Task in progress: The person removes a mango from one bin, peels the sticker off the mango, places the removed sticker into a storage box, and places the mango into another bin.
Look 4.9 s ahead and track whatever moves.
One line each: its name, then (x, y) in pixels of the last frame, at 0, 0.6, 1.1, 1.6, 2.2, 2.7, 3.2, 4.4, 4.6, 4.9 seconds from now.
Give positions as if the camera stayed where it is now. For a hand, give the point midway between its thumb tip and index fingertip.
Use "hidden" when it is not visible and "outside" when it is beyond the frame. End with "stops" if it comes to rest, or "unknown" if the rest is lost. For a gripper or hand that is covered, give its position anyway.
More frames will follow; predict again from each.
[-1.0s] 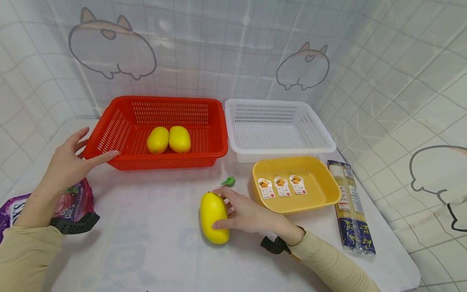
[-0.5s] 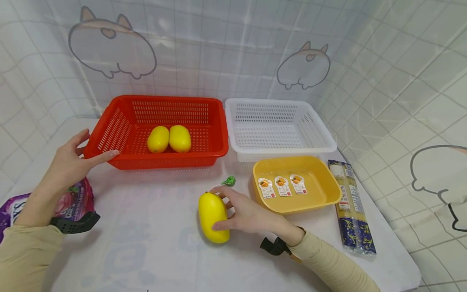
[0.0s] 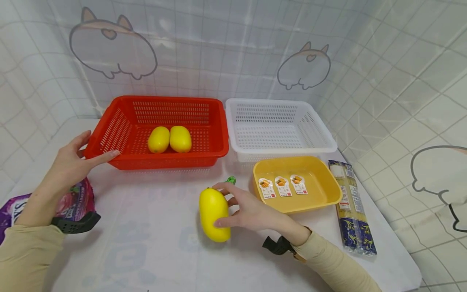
yellow mango: (215, 215) (217, 207) (218, 194) (214, 179) (210, 161) (206, 148) (203, 136) (195, 122) stops
right hand: (205, 208) (207, 198) (207, 186) (204, 170) (201, 151) (196, 138) (193, 127) (184, 112) stops

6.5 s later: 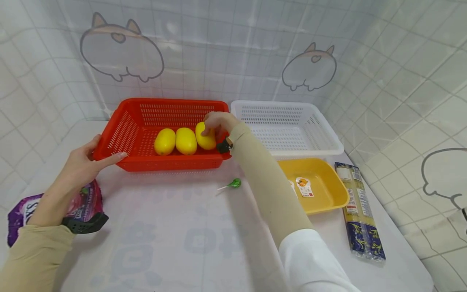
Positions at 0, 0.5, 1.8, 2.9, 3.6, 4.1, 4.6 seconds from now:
right hand: (195, 126) (194, 133) (195, 132) (193, 121) (189, 132) (192, 150) unknown

